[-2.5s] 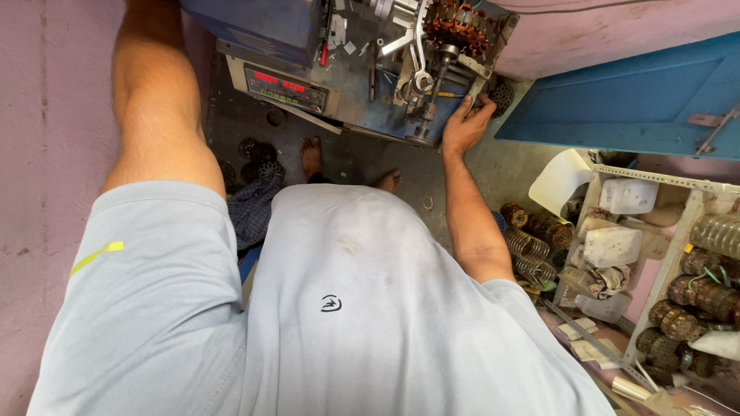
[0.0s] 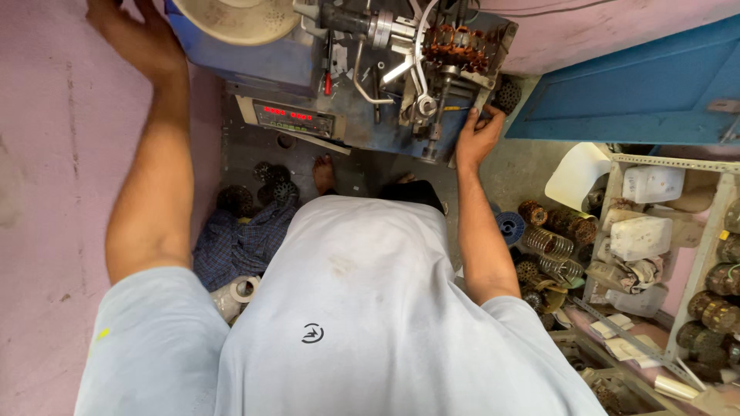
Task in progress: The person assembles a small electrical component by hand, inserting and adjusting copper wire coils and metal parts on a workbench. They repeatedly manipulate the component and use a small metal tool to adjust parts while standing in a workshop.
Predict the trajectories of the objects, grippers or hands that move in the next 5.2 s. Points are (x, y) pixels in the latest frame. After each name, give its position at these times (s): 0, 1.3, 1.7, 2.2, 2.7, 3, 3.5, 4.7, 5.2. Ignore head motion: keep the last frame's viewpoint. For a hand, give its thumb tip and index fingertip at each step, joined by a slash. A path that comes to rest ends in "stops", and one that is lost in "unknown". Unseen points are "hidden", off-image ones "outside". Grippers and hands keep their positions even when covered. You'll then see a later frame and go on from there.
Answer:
round stator with copper wire coils: (459, 47) (459, 47) (459, 47) (459, 47) (469, 49) (482, 48) (480, 47) (477, 48) (483, 51)
right hand: (475, 108)/(486, 106) (442, 80)/(447, 74) (449, 81)/(448, 69) (474, 77)/(467, 62) (460, 24)/(451, 23) (467, 15)/(457, 13) (443, 37)/(439, 33) (483, 17)/(481, 12) outside

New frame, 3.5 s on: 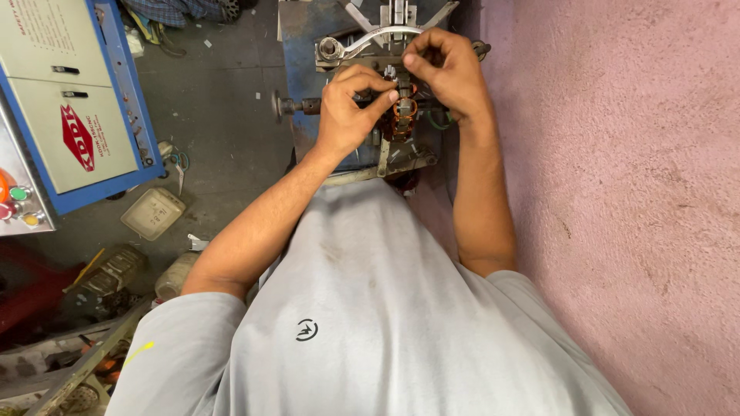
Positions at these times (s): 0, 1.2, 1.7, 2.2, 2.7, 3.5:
left hand: (394, 95)/(390, 86) (395, 109)/(392, 99) (394, 110)/(403, 88) (393, 111)/(423, 69) (397, 108)/(416, 55) (398, 113)/(407, 48)
right hand: (403, 59)/(407, 55) (427, 92)/(432, 89) (465, 109)/(479, 85) (422, 103)/(443, 54) (424, 91)/(445, 42) (416, 92)/(457, 36)

